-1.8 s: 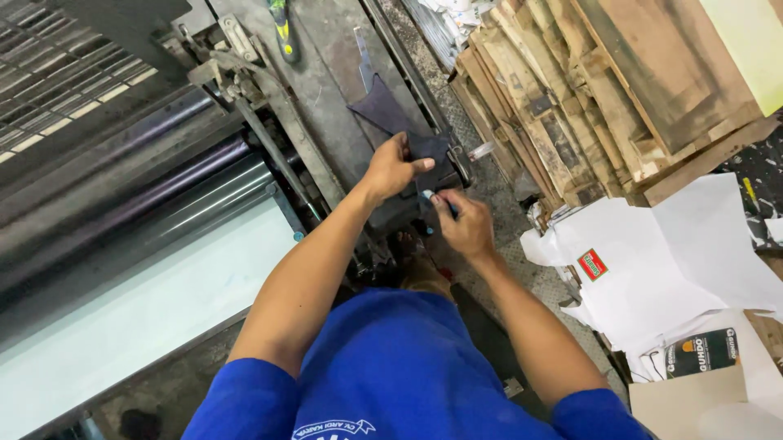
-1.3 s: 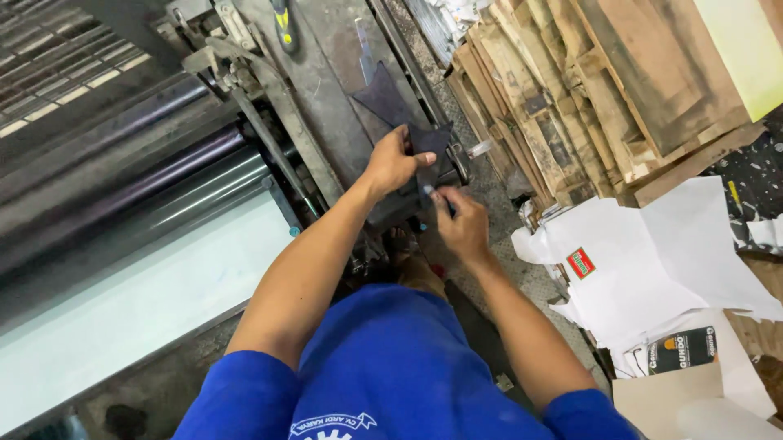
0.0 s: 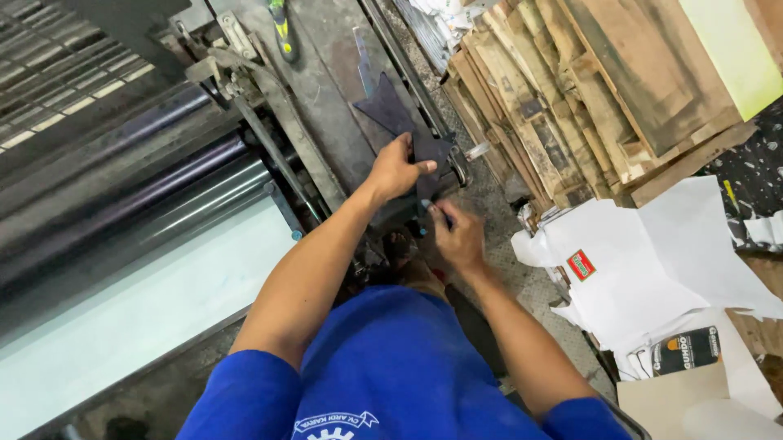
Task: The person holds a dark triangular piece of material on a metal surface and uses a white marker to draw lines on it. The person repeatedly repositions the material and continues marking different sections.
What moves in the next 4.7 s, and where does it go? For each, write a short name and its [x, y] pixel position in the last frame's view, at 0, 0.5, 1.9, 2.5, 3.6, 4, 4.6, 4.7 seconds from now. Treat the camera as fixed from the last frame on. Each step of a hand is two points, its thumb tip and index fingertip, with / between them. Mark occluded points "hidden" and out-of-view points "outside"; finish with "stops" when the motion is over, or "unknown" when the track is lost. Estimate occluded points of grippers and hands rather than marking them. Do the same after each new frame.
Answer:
dark triangular piece: [429, 155] [428, 150] [380, 218] [384, 224] [394, 214] [390, 209] [396, 202] [396, 202]
small blue cutter with pale tip: [439, 213] [438, 215] [486, 184] [439, 230] [440, 238] [459, 214] [447, 230] [446, 225]
left hand: [432, 166]/[416, 151] [433, 166]/[414, 149] [398, 248]/[432, 179] [426, 232]/[419, 189] [425, 231]/[411, 182] [423, 218]/[407, 172] [402, 218]/[406, 169] [397, 220]/[411, 171]
right hand: [432, 208]/[435, 207] [430, 215]/[435, 213] [472, 183]/[468, 183] [414, 220]/[427, 211] [408, 238]/[420, 230] [424, 225]/[432, 218] stops

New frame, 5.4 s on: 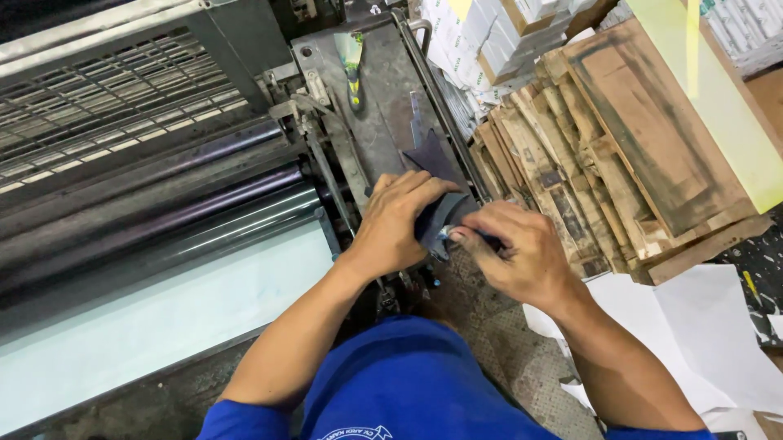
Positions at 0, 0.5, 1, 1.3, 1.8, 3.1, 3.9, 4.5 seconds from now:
dark triangular piece: [439, 218] [440, 214] [443, 210] [442, 207] [439, 205] [438, 204] [429, 221] [423, 221]
small blue cutter with pale tip: [475, 237] [477, 238] [480, 241] [512, 227] [509, 229] [488, 237] [485, 221] [462, 232]
left hand: [434, 238]/[454, 192] [437, 233]/[455, 190] [427, 224]/[447, 180] [425, 204]/[439, 166] [425, 212]/[432, 169] [419, 210]/[433, 162] [381, 203]/[436, 182] [389, 198]/[428, 189]
right hand: [454, 241]/[464, 231] [458, 238]/[468, 226] [465, 247]/[474, 237] [483, 231]/[488, 228] [482, 233]/[491, 222] [472, 235]/[472, 221] [467, 213]/[478, 212] [455, 218]/[463, 217]

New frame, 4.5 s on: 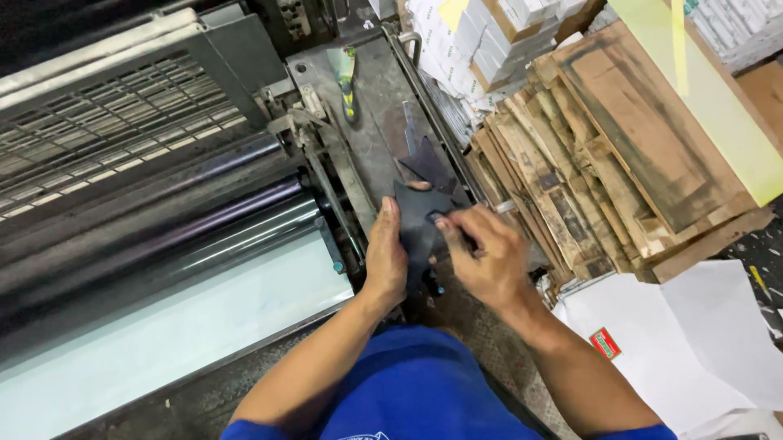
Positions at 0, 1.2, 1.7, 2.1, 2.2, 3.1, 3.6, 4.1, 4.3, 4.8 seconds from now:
dark triangular piece: [420, 222] [442, 225] [437, 240] [425, 245] [423, 244] [420, 241] [424, 240] [422, 239] [409, 227] [411, 230]
small blue cutter with pale tip: [458, 231] [502, 221] [482, 228] [457, 238] [455, 242] [450, 254] [453, 255] [453, 254] [448, 281] [512, 217]
left hand: [386, 201]/[424, 192] [438, 212]/[438, 195] [436, 212]/[442, 212] [421, 213]/[424, 216] [420, 212]/[424, 216] [421, 209]/[427, 212] [421, 205]/[426, 209] [419, 207]/[427, 211] [405, 196]/[412, 198] [371, 184]/[425, 205]
right hand: [450, 218]/[457, 217] [495, 216]/[494, 215] [470, 220]/[473, 218] [445, 229]/[452, 223] [439, 237]/[447, 231] [434, 252]/[440, 248] [435, 256]/[440, 251] [435, 260]/[438, 258] [435, 279]/[436, 276] [502, 215]/[498, 217]

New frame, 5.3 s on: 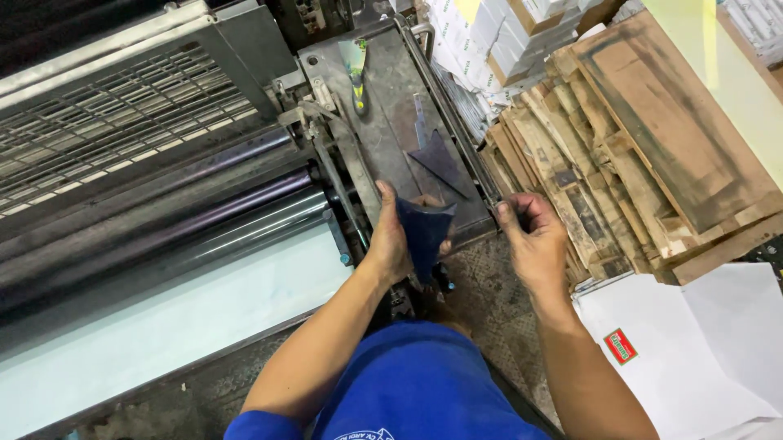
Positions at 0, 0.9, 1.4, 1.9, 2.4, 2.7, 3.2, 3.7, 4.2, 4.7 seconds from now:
dark triangular piece: [423, 232] [427, 230] [431, 214] [446, 232] stops
small blue cutter with pale tip: [516, 214] [481, 219] [503, 214] [474, 241] [460, 246] [457, 250] [461, 248] [460, 246] [457, 251] [456, 254]
left hand: [375, 183]/[436, 209] [382, 198]/[442, 219] [436, 181]/[409, 209] [476, 221]/[452, 215] [478, 212]/[457, 211] stops
right hand: [500, 208]/[504, 208] [470, 212]/[477, 209] [492, 210]/[492, 208] [465, 236]/[470, 234] [451, 242]/[456, 239] [449, 247]/[453, 245] [452, 243]/[457, 243] [452, 243]/[455, 243] [451, 248]/[454, 245] [448, 250]/[451, 247]

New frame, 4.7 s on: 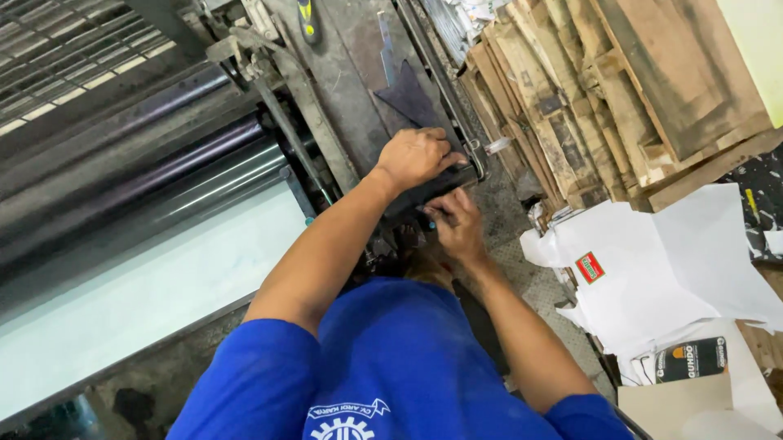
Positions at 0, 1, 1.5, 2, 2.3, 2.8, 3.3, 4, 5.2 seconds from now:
dark triangular piece: [431, 188] [420, 156] [427, 188] [407, 203] [406, 206] [407, 213] [411, 216] [407, 196] [370, 229]
small blue cutter with pale tip: [438, 213] [468, 183] [469, 146] [452, 172] [452, 177] [439, 202] [452, 195] [433, 216] [467, 197]
left hand: [462, 165]/[437, 163] [386, 96]/[406, 126] [414, 138]/[436, 139] [397, 146]/[418, 188] [400, 152]/[422, 194] [406, 153]/[429, 189] [410, 159]/[431, 194] [399, 145]/[419, 179] [331, 166]/[422, 213]
right hand: [429, 209]/[432, 206] [441, 175]/[455, 156] [457, 136]/[461, 142] [440, 167]/[445, 163] [440, 170]/[445, 164] [426, 187]/[433, 180] [430, 190]/[438, 184] [413, 213]/[418, 208] [448, 195]/[447, 171]

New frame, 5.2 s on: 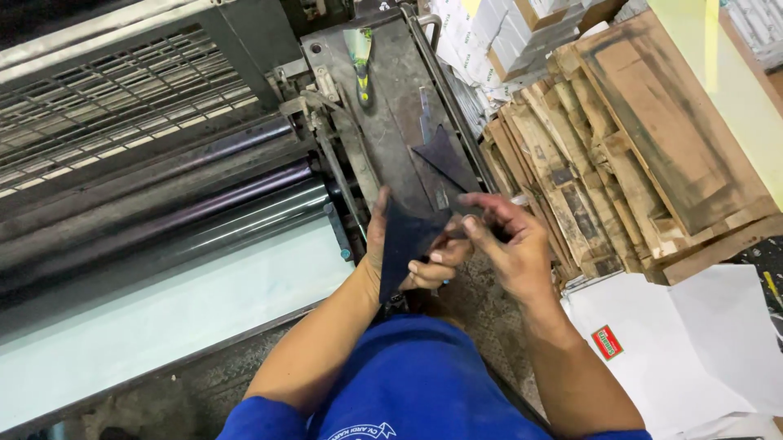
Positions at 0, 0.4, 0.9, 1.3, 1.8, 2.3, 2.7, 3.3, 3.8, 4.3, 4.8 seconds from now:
dark triangular piece: [405, 241] [434, 224] [436, 216] [454, 213] [452, 218] stops
small blue cutter with pale tip: [488, 222] [498, 216] [526, 202] [509, 218] [481, 218] [480, 222] [480, 234] [481, 225] stops
left hand: [378, 187]/[451, 230] [424, 204]/[449, 209] [457, 242]/[432, 190] [439, 236]/[460, 192] [440, 235]/[453, 200] stops
right hand: [473, 220]/[473, 200] [475, 210]/[479, 202] [524, 197]/[518, 196] [499, 211]/[499, 212] [475, 213]/[482, 217] [472, 221]/[482, 225] [471, 226]/[481, 230] stops

